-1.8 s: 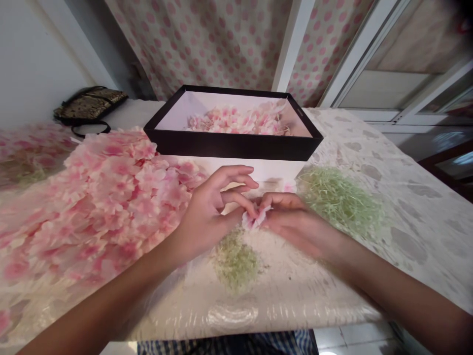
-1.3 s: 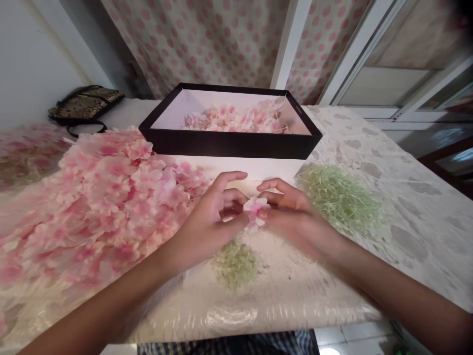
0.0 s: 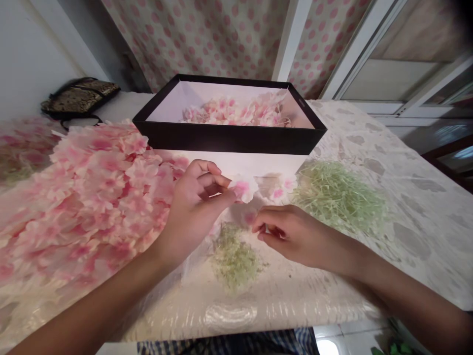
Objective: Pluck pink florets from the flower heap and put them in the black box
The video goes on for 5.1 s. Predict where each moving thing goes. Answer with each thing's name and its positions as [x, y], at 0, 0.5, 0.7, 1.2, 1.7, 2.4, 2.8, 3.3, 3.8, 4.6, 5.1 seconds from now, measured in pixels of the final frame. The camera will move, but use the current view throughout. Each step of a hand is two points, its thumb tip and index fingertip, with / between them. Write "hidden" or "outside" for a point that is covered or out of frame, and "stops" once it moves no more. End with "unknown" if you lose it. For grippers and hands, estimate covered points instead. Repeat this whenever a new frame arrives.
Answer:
pink and white floret: [243, 188] [242, 189] [244, 193] [244, 195] [255, 207] [255, 211] [257, 207] [281, 184] [282, 179] [286, 199] [279, 242]
small sprig of pink florets: [282, 188] [282, 188] [282, 188] [282, 188] [282, 188] [282, 188] [282, 188] [282, 188] [279, 193] [266, 234] [251, 268]
left hand: [238, 191]/[221, 177] [240, 190]/[223, 177] [243, 193]/[227, 180] [244, 195]/[229, 182] [256, 212]/[241, 191] [256, 211]/[245, 199] [260, 209]/[248, 195] [242, 190]/[246, 194] [241, 192]/[247, 197] [252, 215]/[268, 217] [265, 241]/[273, 247]
right hand: [262, 231]/[256, 238] [252, 231]/[250, 234] [255, 225]/[248, 228] [267, 205]/[262, 209] [262, 208]/[263, 212] [264, 213]/[263, 210] [268, 201]/[270, 205] [290, 185]/[286, 185] [288, 177]/[290, 177] [288, 196]/[289, 202] [292, 246]/[279, 255]

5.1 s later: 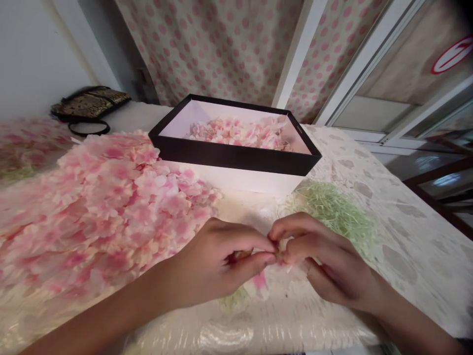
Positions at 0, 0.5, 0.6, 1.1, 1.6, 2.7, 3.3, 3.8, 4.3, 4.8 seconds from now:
pink and white floret: [282, 258] [280, 269] [279, 272] [271, 244] [302, 139] hidden hidden hidden hidden hidden
small sprig of pink florets: [259, 282] [258, 295] [259, 299] [255, 279] [304, 141] hidden hidden hidden hidden hidden
pink and white floret: [250, 231] [250, 231] [250, 231] [250, 231] [250, 231] [253, 226] [256, 224] [255, 220] stops
pale pink floret: hidden hidden hidden hidden hidden [211, 216] [226, 220] [240, 218] [249, 214] [254, 214]
left hand: [268, 257]/[275, 263] [267, 265]/[270, 278] [265, 266]/[266, 282] [267, 235]/[265, 248] [218, 183]/[226, 187] [207, 205]/[216, 206] [229, 210]/[218, 220] [242, 204]/[233, 216] [238, 210]/[247, 206] [252, 217]/[254, 216]
right hand: [293, 263]/[282, 272] [287, 270]/[281, 281] [285, 271]/[280, 277] [277, 245]/[277, 241] [345, 165]/[332, 136] [255, 229]/[251, 225] [257, 225]/[253, 200] [254, 229]/[254, 223] [258, 217]/[258, 214] [259, 228]/[263, 226]

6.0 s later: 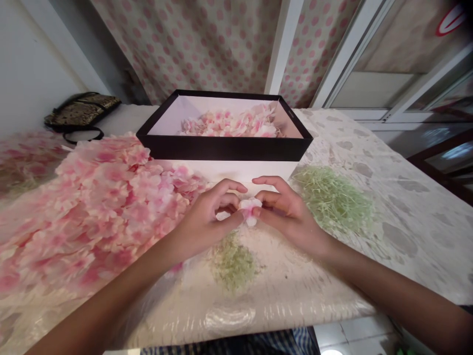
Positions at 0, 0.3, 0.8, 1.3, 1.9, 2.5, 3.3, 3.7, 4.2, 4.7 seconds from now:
pink and white floret: [251, 211] [251, 212] [243, 196] [238, 193] [240, 195] [250, 209] [303, 169] [303, 173] [306, 185] [303, 224]
pale pink floret: [249, 209] [249, 210] [242, 195] [237, 193] [239, 194] [249, 209] [303, 169] [303, 173] [306, 185] [303, 224]
thin green plastic stem: hidden hidden hidden hidden hidden hidden hidden [296, 178] [280, 193] [262, 216]
left hand: [246, 213]/[249, 197] [246, 214]/[249, 196] [241, 197]/[234, 182] [238, 194]/[231, 178] [238, 193]/[229, 179] [248, 211]/[245, 192] [239, 207]/[246, 188] [242, 208]/[249, 193] [246, 217]/[262, 210] [258, 225]/[258, 229]
right hand: [253, 211]/[253, 185] [254, 210]/[253, 185] [256, 208]/[252, 196] [243, 226]/[244, 233] [258, 212]/[253, 212] [251, 216]/[256, 216] [305, 174]/[302, 174] [308, 175]/[298, 178] [300, 188]/[308, 188] [292, 236]/[296, 233]

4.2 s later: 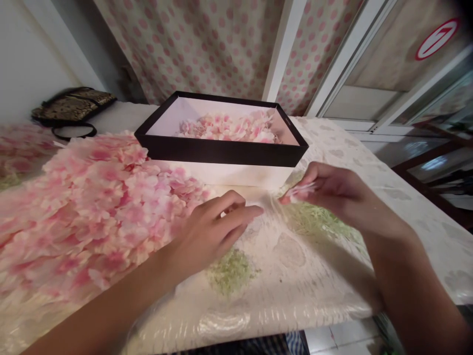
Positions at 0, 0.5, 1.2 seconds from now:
pink and white floret: [303, 190] [299, 229] [277, 243]
pale pink floret: [303, 190] [299, 229] [277, 243]
thin green plastic stem: [278, 198] [260, 220] [266, 239]
left hand: [244, 221]/[260, 214] [256, 229]/[255, 232] [262, 242]/[265, 250]
right hand: [297, 193]/[305, 193] [289, 240]/[293, 237] [272, 240]/[270, 253]

